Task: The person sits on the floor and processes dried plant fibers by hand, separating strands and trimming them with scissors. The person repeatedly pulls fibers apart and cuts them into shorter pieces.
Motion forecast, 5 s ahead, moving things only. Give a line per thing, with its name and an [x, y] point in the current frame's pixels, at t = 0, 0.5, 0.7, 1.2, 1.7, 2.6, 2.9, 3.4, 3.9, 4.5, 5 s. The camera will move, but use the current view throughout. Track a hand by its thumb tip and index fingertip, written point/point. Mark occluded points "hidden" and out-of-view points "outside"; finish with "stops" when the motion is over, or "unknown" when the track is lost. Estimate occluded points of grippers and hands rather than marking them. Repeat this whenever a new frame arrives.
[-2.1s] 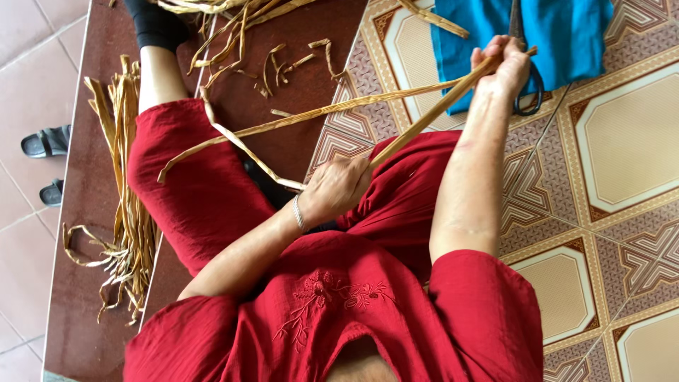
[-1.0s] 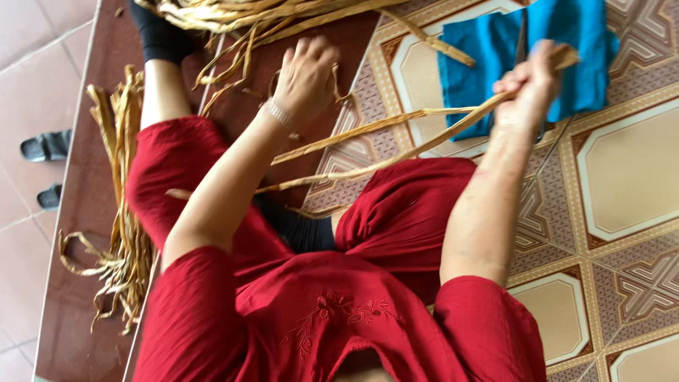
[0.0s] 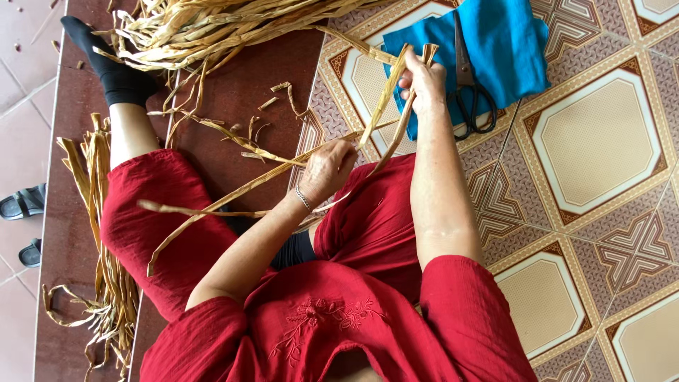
bundle of dried plant fibers: [398, 129] [389, 122] [392, 119] [404, 115] [401, 143] [386, 138] [393, 151] [417, 147] [415, 144] [442, 131] [437, 130]
left hand: [352, 154]/[348, 155] [381, 88]/[376, 71] [391, 76]/[391, 78] [388, 132]/[384, 142] [327, 228]/[322, 229] [291, 202]/[294, 190] [331, 148]/[326, 121] [430, 112]/[417, 111] [523, 143]/[517, 132] [386, 197]/[381, 193] [322, 251]/[317, 251]
right hand: [409, 52]/[403, 63] [392, 65]/[394, 63] [400, 54]/[386, 58] [454, 49]/[440, 53] [494, 61]/[485, 58] [420, 52]/[417, 66] [445, 41]/[447, 58] [477, 78]/[474, 65] [627, 104]/[604, 96] [594, 22]/[594, 23] [568, 19]/[570, 20]

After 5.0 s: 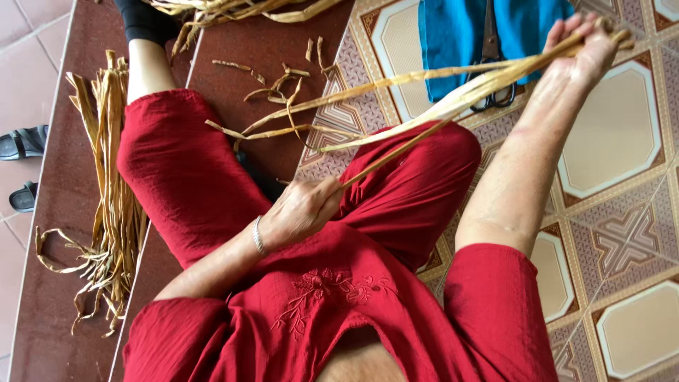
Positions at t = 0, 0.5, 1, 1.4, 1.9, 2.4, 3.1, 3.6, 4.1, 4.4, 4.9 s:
bundle of dried plant fibers: [462, 101] [445, 117] [430, 98] [421, 105] [410, 83] [428, 93] [438, 95] [420, 100] [414, 96] [427, 95] [420, 103]
left hand: [337, 197]/[332, 197] [304, 197]/[298, 193] [338, 34]/[331, 5] [375, 58]/[372, 60] [390, 97]/[385, 98] [457, 37]/[448, 42] [410, 134]/[398, 135] [334, 206]/[325, 208] [274, 237]/[267, 242] [252, 131]/[264, 99] [382, 7]/outside
right hand: [596, 18]/[597, 18] [570, 47]/[562, 48] outside/[511, 28] [454, 23]/[442, 31] [513, 6]/outside [480, 5]/[462, 6] [524, 31]/[521, 35] [534, 39]/[529, 41] [544, 41]/[537, 42] [552, 27]/[536, 31] [487, 13]/[481, 16]

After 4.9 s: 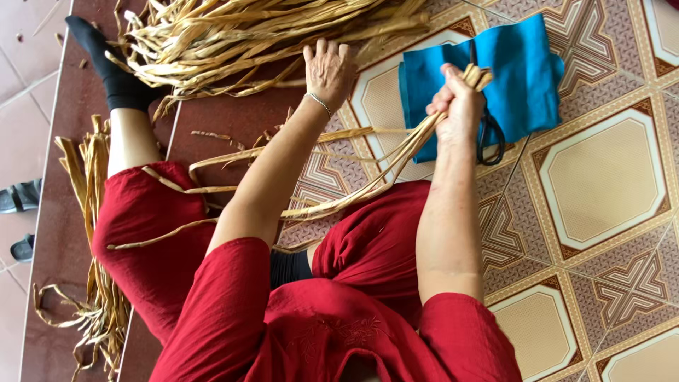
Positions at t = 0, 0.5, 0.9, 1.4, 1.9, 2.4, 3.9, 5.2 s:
bundle of dried plant fibers: [398, 154] [396, 151] [389, 157] [407, 127] [403, 146] [393, 143] [375, 145] [391, 153]
left hand: [353, 65]/[344, 54] [373, 154]/[379, 141] [393, 115]/[393, 108] [401, 126]/[396, 139] [358, 229]/[347, 227] [281, 290]/[271, 296] [372, 93]/[377, 93] [356, 203]/[347, 203]
right hand: [452, 70]/[447, 71] [427, 70]/[419, 66] [411, 82]/[403, 76] [445, 73]/[434, 74] [494, 79]/[492, 80] [494, 81]/[493, 80] [408, 60]/[408, 60] [494, 69]/[483, 76]

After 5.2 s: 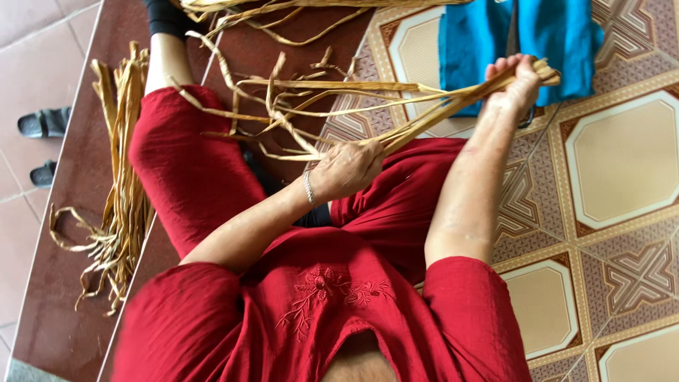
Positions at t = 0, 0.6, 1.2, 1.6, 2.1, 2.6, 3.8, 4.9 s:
bundle of dried plant fibers: [419, 120] [432, 122] [431, 128] [434, 95] [420, 103] [418, 95] [414, 102] [417, 101]
left hand: [381, 158]/[372, 158] [290, 233]/[282, 232] [237, 273]/[233, 270] [225, 124]/[238, 93] [384, 17]/[390, 0] [401, 71]/[397, 74] [360, 158]/[355, 155] [383, 127]/[413, 105]
right hand: [535, 51]/[523, 57] [553, 70]/[542, 72] [555, 74]/[546, 78] [559, 42]/[544, 49] [490, 27]/[490, 35] [474, 22]/[466, 19] [525, 41]/[521, 45] [611, 126]/[605, 123]

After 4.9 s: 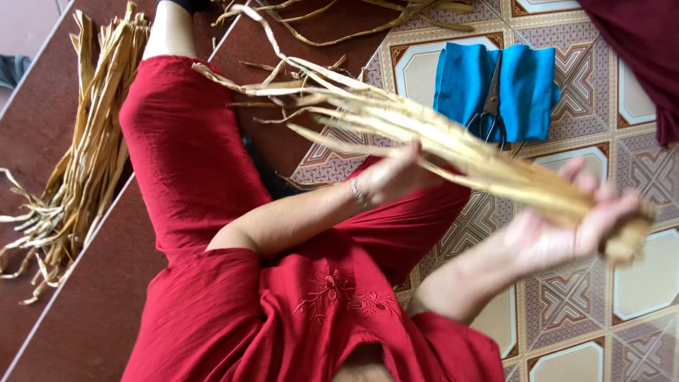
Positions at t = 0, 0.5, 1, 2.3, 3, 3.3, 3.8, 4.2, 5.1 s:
bundle of dried plant fibers: [462, 149] [386, 164] [252, 109] [289, 127] [276, 137] [277, 141] [286, 135] [283, 139] [269, 124]
black-handled metal scissors: [491, 106] [491, 106] [491, 106] [506, 135] [393, 147] [388, 149] [459, 152] stops
left hand: [411, 161]/[451, 150] [327, 26]/[346, 32] outside [325, 110]/[328, 118] [320, 124]/[331, 112] [321, 129]/[332, 116] [315, 136]/[321, 139] [315, 141]/[323, 141] [294, 114]/[300, 123]
right hand: [631, 208]/[622, 205] [496, 282]/[490, 273] [277, 268]/[258, 235] [487, 150]/[510, 148] [369, 189]/[386, 140] [363, 174]/[372, 142] [432, 187]/[390, 145] [417, 173]/[396, 145] [432, 187]/[400, 151]

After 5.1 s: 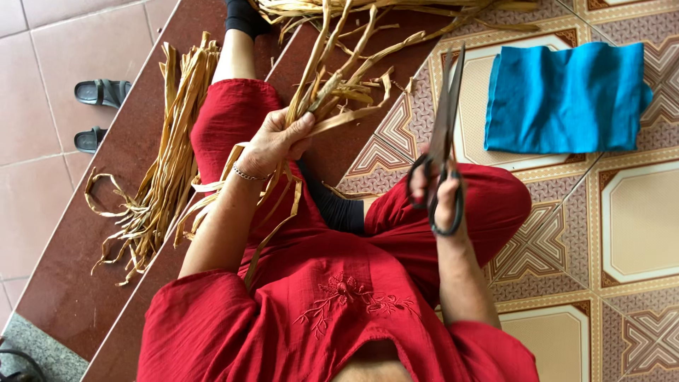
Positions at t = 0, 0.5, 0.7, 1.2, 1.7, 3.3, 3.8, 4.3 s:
bundle of dried plant fibers: [286, 129] [277, 139] [280, 142] [280, 142] [261, 130] [257, 132] [215, 112] [190, 101]
black-handled metal scissors: [440, 149] [379, 167] [378, 164] [396, 157] [386, 156] [380, 127] [435, 132] [425, 127]
left hand: [309, 118]/[317, 126] [306, 123]/[312, 131] [312, 127]/[320, 133] [306, 124]/[314, 131] [276, 118]/[275, 130] [284, 136]/[277, 147] unknown
right hand: [451, 186]/[420, 148] [383, 198]/[372, 167] [386, 195]/[366, 166] [404, 175]/[378, 159] [393, 166]/[372, 162] [397, 138]/[364, 135] [423, 129]/[424, 132] [414, 134]/[427, 127]

